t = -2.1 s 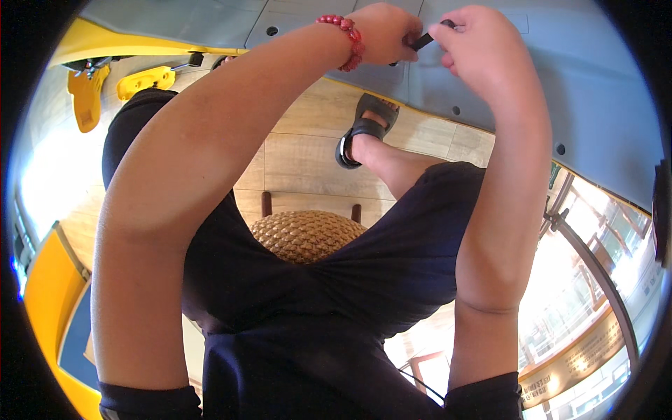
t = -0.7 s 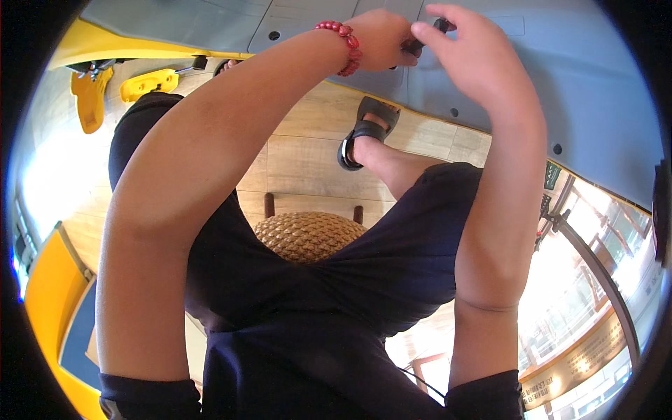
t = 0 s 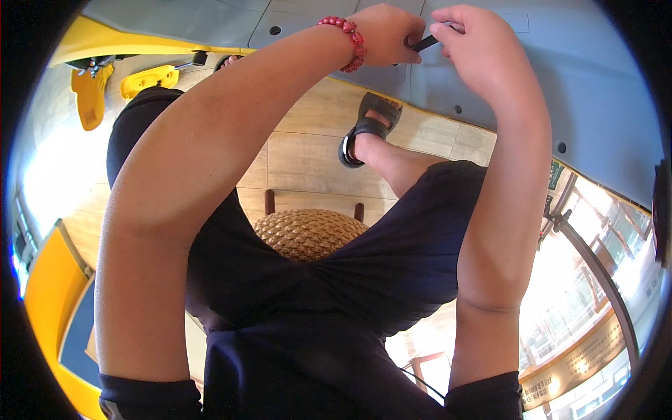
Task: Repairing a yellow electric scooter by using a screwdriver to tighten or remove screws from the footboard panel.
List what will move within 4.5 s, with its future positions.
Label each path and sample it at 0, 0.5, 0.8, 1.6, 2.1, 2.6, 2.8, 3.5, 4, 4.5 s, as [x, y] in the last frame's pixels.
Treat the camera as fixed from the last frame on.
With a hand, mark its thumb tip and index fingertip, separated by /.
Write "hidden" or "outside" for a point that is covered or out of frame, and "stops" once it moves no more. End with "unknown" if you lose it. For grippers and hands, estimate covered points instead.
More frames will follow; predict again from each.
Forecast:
black T-handle screwdriver: [428, 41] [431, 42] [428, 43] [439, 39] outside [292, 4] [287, 8] [296, 8] [284, 5] [285, 8]
left hand: [410, 58]/[406, 44] [411, 61]/[408, 46] [398, 56]/[405, 50] [372, 31]/[380, 30] outside [239, 25]/[244, 24] [250, 24]/[256, 23] [281, 17]/[286, 16] [285, 22]/[284, 19] [288, 27]/[281, 24]
right hand: [442, 28]/[436, 25] [448, 12]/[446, 4] [443, 30]/[431, 27] [453, 15]/[445, 6] outside outside outside outside outside outside

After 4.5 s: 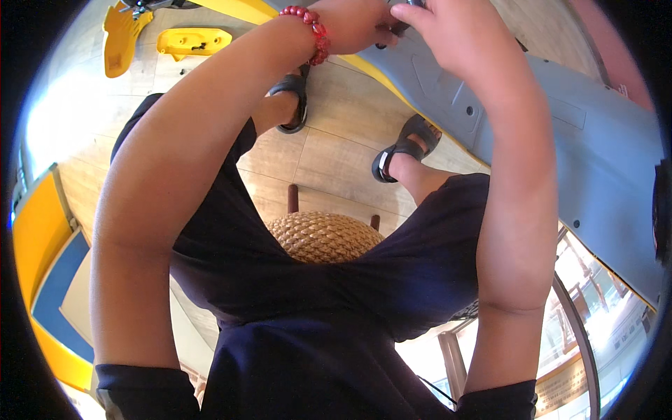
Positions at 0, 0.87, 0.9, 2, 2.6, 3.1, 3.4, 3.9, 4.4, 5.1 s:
left hand: [387, 42]/[376, 34] [385, 34]/[383, 31] [386, 33]/[384, 31] [388, 42]/[384, 35] [398, 39]/[397, 30] [395, 45]/[387, 37] [393, 38]/[393, 31] [402, 40]/[393, 27] [405, 42]/[398, 31] [402, 42]/[402, 26]
right hand: [408, 11]/[414, 7] outside/[431, 17] outside/[428, 14] [400, 6]/[404, 7] [413, 22]/[405, 10] [408, 8]/[421, 12] [402, 1]/[421, 18] [401, 6]/[411, 12] [404, 4]/[406, 4] [411, 23]/[427, 26]

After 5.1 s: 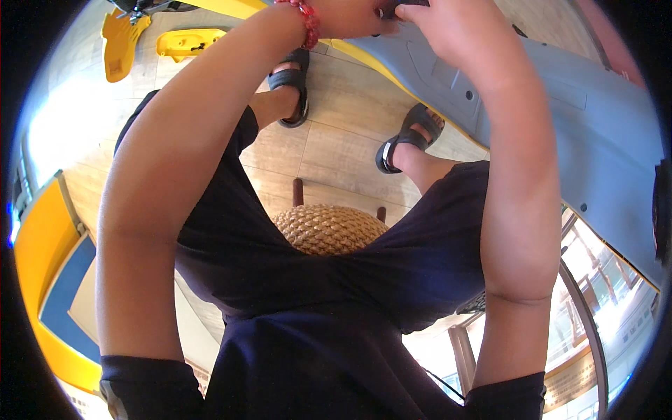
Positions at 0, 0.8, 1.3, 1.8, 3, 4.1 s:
left hand: [396, 29]/[395, 14] [398, 23]/[393, 10] [394, 29]/[380, 14] [396, 24]/[393, 10] stops
right hand: [401, 9]/[418, 12] [401, 0]/[424, 13] outside/[415, 1] outside [410, 4]/[417, 9] outside/[421, 13]

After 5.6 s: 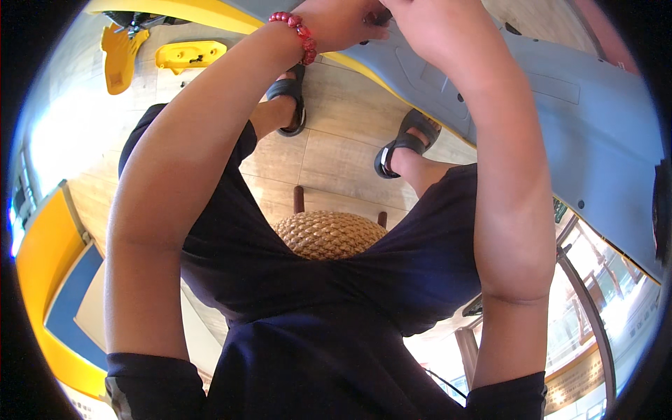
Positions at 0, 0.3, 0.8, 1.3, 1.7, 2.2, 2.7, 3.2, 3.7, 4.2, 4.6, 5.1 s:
black T-handle screwdriver: [382, 17] [384, 19] [376, 15] [383, 22] [378, 16] [383, 20] [385, 17] outside outside outside outside outside
left hand: [382, 34]/[373, 23] [378, 35]/[370, 24] [374, 32]/[362, 23] [382, 40]/[379, 27] [383, 24]/[379, 14] [387, 34]/[383, 22] [380, 31]/[376, 23] [384, 8]/outside outside [409, 87]/[402, 76] [418, 86]/[411, 76] [414, 82]/[406, 73]
right hand: outside outside [391, 6]/[386, 3] [382, 6]/outside outside [391, 8]/[386, 4] outside outside outside outside outside outside

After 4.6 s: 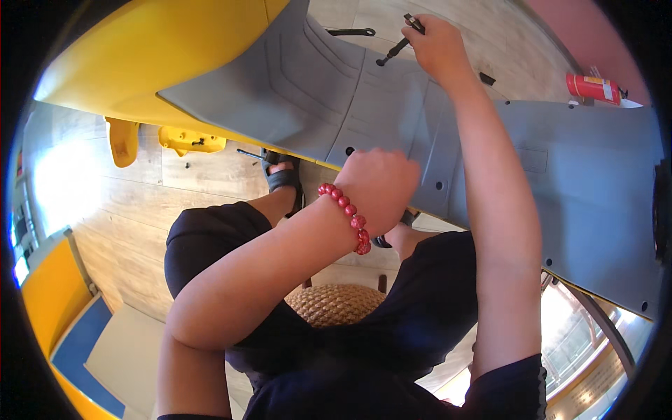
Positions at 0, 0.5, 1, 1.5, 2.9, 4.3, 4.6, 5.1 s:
black T-handle screwdriver: [402, 43] [401, 42] [399, 42] [394, 43] [388, 38] [391, 41] [395, 42] [388, 39]
left hand: [400, 191]/[394, 180] [396, 187]/[389, 178] [395, 185]/[387, 178] [384, 174]/[377, 167] [384, 51]/[378, 44] [394, 49]/[383, 46] [394, 50]/[389, 48] [385, 47]/[381, 46]
right hand: [403, 27]/[412, 24] [400, 25]/[409, 25] [398, 23]/[409, 24] [402, 30]/[409, 28] [390, 23]/[381, 24] [392, 26]/[404, 25] [400, 26]/[400, 39] [397, 27]/[398, 32]

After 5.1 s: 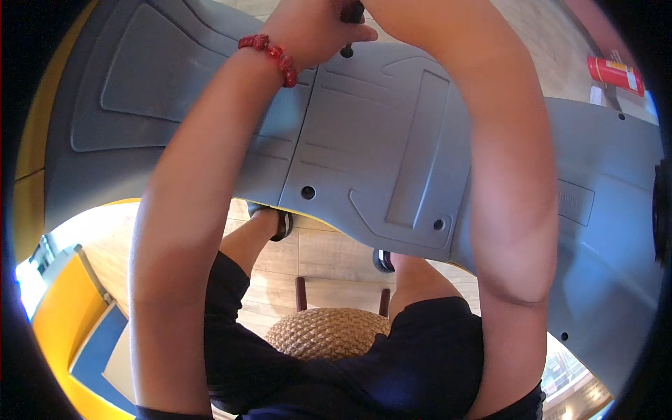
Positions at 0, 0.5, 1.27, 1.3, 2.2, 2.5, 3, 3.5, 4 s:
black T-handle screwdriver: [355, 13] [369, 18] [355, 21] [355, 21] [352, 17] [355, 20] [357, 25] stops
left hand: [357, 26]/[352, 26] [369, 30]/[366, 32] [370, 24]/[376, 10] [372, 24]/[380, 10] [364, 19]/[367, 12] [360, 29]/[365, 27] [359, 32]/[366, 25] [359, 37]/[357, 33] [362, 24]/[361, 26]
right hand: outside/[366, 0] outside/[370, 9] [361, 4]/[373, 11] [361, 4]/[373, 11] [355, 13]/[369, 14] stops

